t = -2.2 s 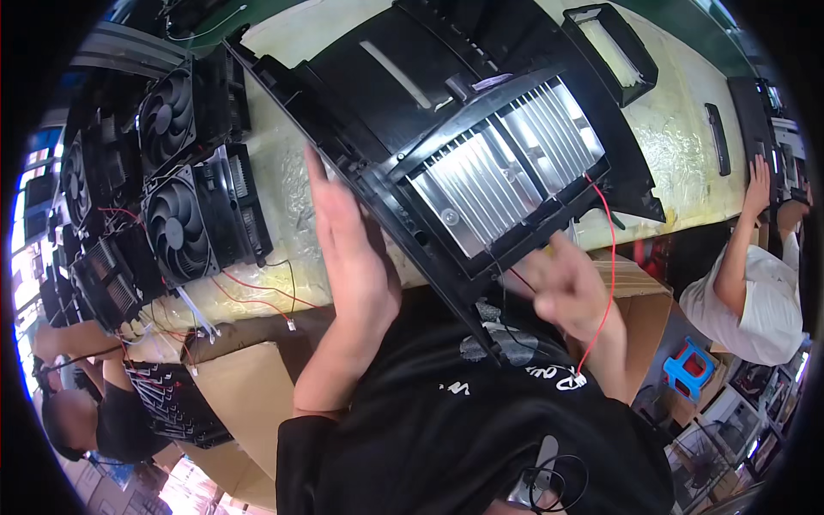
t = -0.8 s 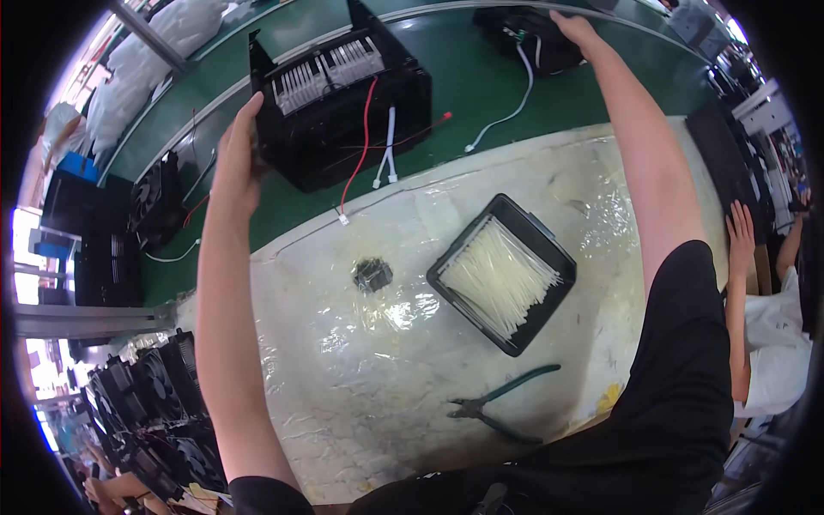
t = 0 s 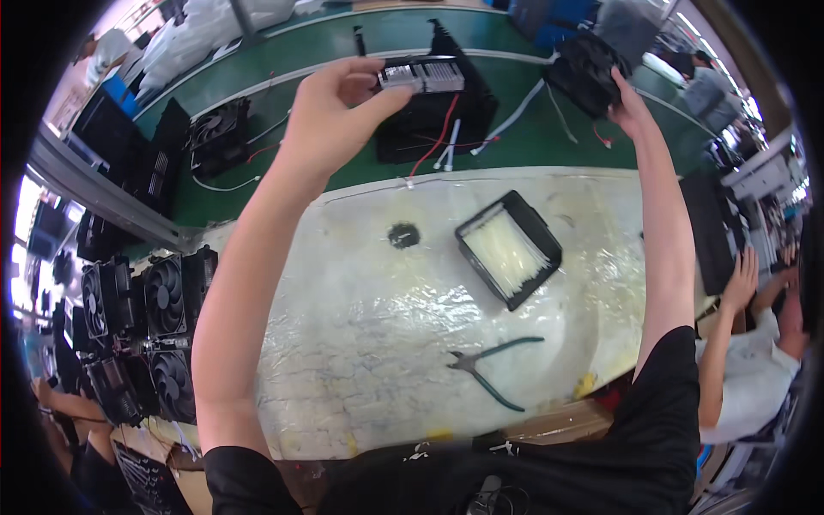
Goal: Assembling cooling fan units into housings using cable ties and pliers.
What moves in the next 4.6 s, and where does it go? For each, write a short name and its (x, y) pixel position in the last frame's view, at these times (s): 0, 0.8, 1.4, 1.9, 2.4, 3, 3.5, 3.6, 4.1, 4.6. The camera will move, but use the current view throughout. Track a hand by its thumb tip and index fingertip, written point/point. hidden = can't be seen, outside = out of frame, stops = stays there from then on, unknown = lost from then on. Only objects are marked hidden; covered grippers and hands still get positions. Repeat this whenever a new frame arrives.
black cooling fan unit: (586, 75) (476, 389) (349, 378) (352, 378) (352, 376) (360, 370) (351, 381) (351, 381) (354, 377) (369, 369)
white cable tie: hidden hidden hidden hidden (517, 215) (346, 380) (281, 395) (278, 393) (285, 388) (288, 377)
left hand: (413, 96)/(383, 71) (375, 495)/(356, 430) (302, 378)/(272, 348) (307, 399)/(275, 358) (310, 406)/(270, 360) (306, 418)/(307, 395) (277, 400)/(295, 399) (275, 398)/(294, 398) (279, 403)/(293, 387) (288, 407)/(290, 387)
right hand: (611, 67)/(602, 76) (529, 449)/(488, 395) (397, 508)/(376, 471) (507, 236)/(518, 235) (517, 216)/(527, 219) (335, 324)/(341, 343) (324, 398)/(295, 393) (327, 413)/(295, 403) (293, 393)/(281, 379) (276, 357)/(278, 352)

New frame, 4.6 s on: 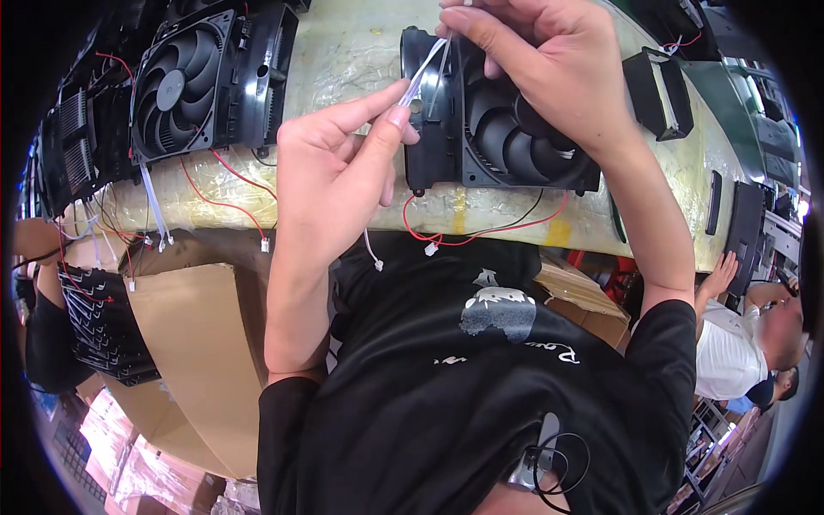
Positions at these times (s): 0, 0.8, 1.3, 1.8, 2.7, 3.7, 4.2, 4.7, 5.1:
black cooling fan unit: (509, 116) (504, 119) (500, 111) (503, 105) (503, 106) (503, 107) (506, 94) (496, 111) (503, 107)
green-handled cutting pliers: (618, 221) (618, 221) (618, 221) (618, 221) (618, 221) (618, 221) (618, 221) (611, 173) (651, 190)
white cable tie: (444, 58) (437, 81) (428, 108) (433, 116) (437, 114) (455, 147) (444, 144) (428, 131) (416, 122)
left hand: (399, 115)/(408, 90) (397, 116)/(408, 93) (409, 159)/(417, 114) (435, 144)/(436, 127) (429, 129)/(417, 115) (446, 159)/(453, 139) (427, 141)/(434, 125) (422, 138)/(424, 122) (405, 126)/(402, 111)
right hand: (458, 18)/(450, 18) (443, 32)/(438, 27) (460, 106)/(456, 90) (464, 102)/(447, 88) unknown

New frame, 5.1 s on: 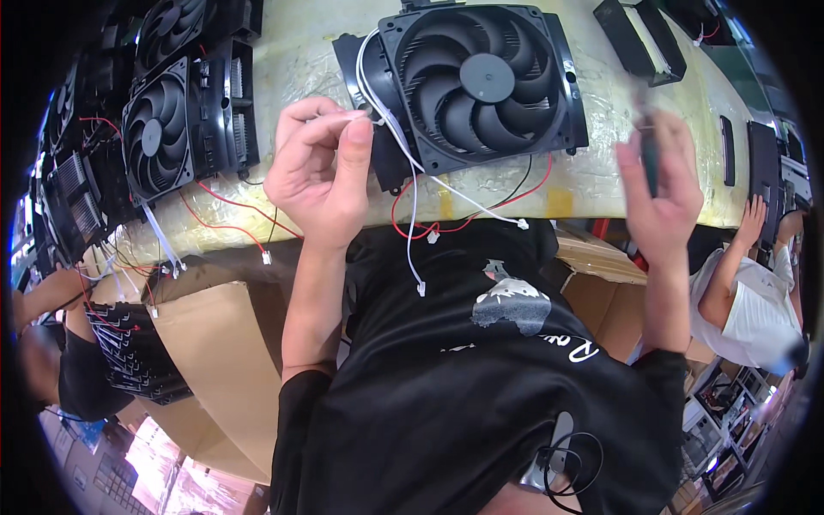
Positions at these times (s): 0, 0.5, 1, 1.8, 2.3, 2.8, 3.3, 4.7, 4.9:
black cooling fan unit: (474, 84) (462, 69) (495, 72) (479, 42) (149, 15) stops
black cooling fan unit: hidden hidden hidden outside outside outside outside (449, 46) (446, 52)
green-handled cutting pliers: (646, 139) (426, 120) (642, 113) (634, 138) stops
left hand: (360, 126)/(353, 113) (366, 131)/(361, 121) (289, 270)/(293, 264) (326, 214)/(322, 209) (320, 229)/(320, 236) (342, 328)/(334, 335) (431, 213)/(411, 218) (394, 28)/(344, 13) (380, 33)/(334, 16)
right hand: (626, 145)/(628, 104) (517, 147)/(444, 91) (623, 123)/(629, 83) (558, 31)/(525, 27) outside unknown

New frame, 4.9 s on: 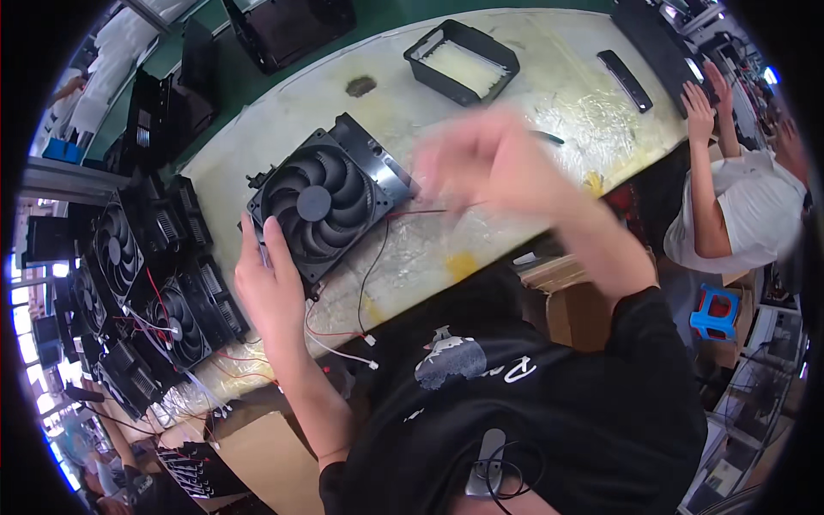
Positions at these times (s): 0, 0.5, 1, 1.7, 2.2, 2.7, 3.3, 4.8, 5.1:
black cooling fan unit: (322, 202) (325, 205) (329, 201) (295, 228) (305, 219) (310, 221) (305, 226) stops
white cable tie: hidden hidden (480, 31) (255, 249) (254, 216) (267, 225) (272, 252) (285, 252) (283, 253)
left hand: (271, 219)/(247, 211) (272, 226)/(248, 215) (269, 250)/(261, 232) (252, 243)/(274, 246) (253, 243)/(273, 225) (271, 260)/(275, 237) (305, 280)/(285, 250) (289, 270)/(280, 257) (289, 268)/(281, 257)
right hand: (422, 184)/(401, 168) (463, 55)/(471, 53) (468, 22)/(472, 26) (280, 225)/(238, 233) (262, 192)/(247, 184) (244, 200)/(248, 198) (278, 243)/(275, 237) (281, 241)/(260, 236) (274, 241)/(262, 234)

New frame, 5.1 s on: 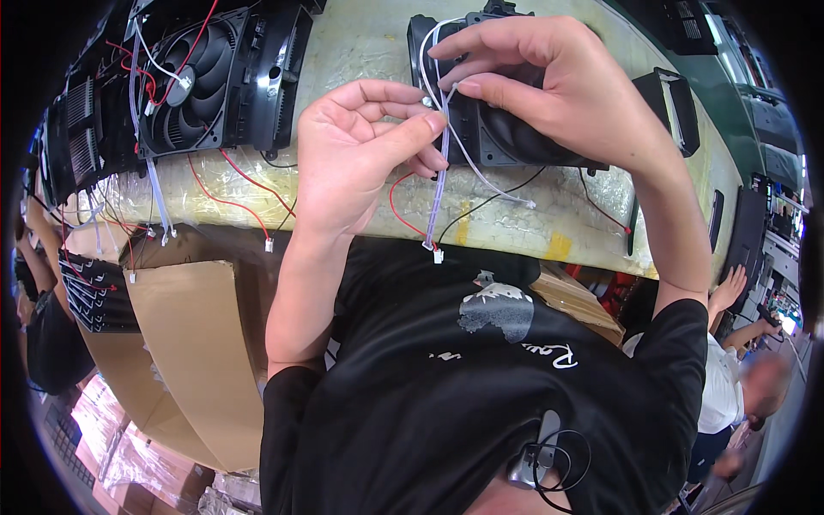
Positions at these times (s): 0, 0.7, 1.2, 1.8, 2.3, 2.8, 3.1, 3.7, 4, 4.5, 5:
white cable tie: (449, 98) (451, 95) (451, 95) (451, 99) (455, 98) (453, 95) (452, 104) (458, 96) (460, 99) (459, 102) (461, 112)
right hand: (473, 80)/(449, 56) (472, 77)/(440, 48) (469, 72)/(438, 48) (471, 76)/(433, 45) (474, 82)/(439, 56) (469, 74)/(469, 71) (475, 94)/(483, 93) (476, 87)/(489, 94) (476, 92)/(492, 94) (480, 92)/(498, 98) (477, 101)/(490, 107)

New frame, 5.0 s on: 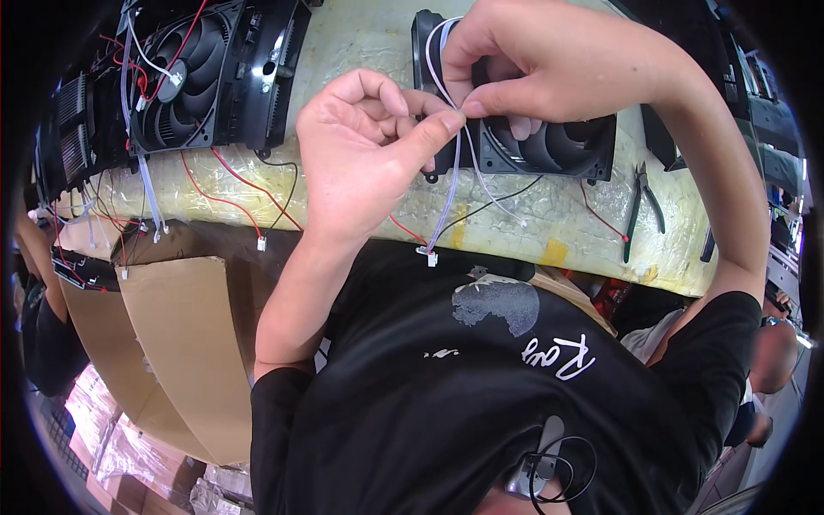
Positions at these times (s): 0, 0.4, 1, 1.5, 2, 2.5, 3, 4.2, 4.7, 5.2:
black cooling fan unit: (525, 109) (517, 99) (541, 77) (511, 96) (526, 93) (533, 90) (519, 109) (515, 120) (515, 120) (525, 103)
green-handled cutting pliers: (641, 196) (641, 196) (633, 194) (630, 193) (566, 168) (493, 127) (514, 175) (651, 213) stops
white cable tie: (462, 113) (464, 109) (456, 120) (418, 107) (417, 98) (433, 98) (472, 157) hidden hidden hidden
empty black plastic housing: hidden hidden hidden (728, 92) (728, 92) (728, 92) (728, 92) (728, 92) (752, 124) (637, 366)
left hand: (451, 113)/(407, 104) (457, 119)/(449, 98) (432, 123)/(437, 107) (412, 126)/(423, 106) (418, 109)/(417, 88) (433, 110)/(431, 95) (464, 156)/(463, 144) (98, 228)/(93, 211) (323, 275)/(322, 257) (455, 96)/(423, 59)
right hand: (480, 103)/(493, 109) (496, 116)/(491, 107) (491, 180)/(500, 174) (622, 212)/(652, 191) (616, 222)/(585, 143) (559, 173)/(511, 101) (565, 206)/(515, 153) (722, 147)/(732, 138) (754, 85)/(756, 87) (687, 464)/(689, 455)

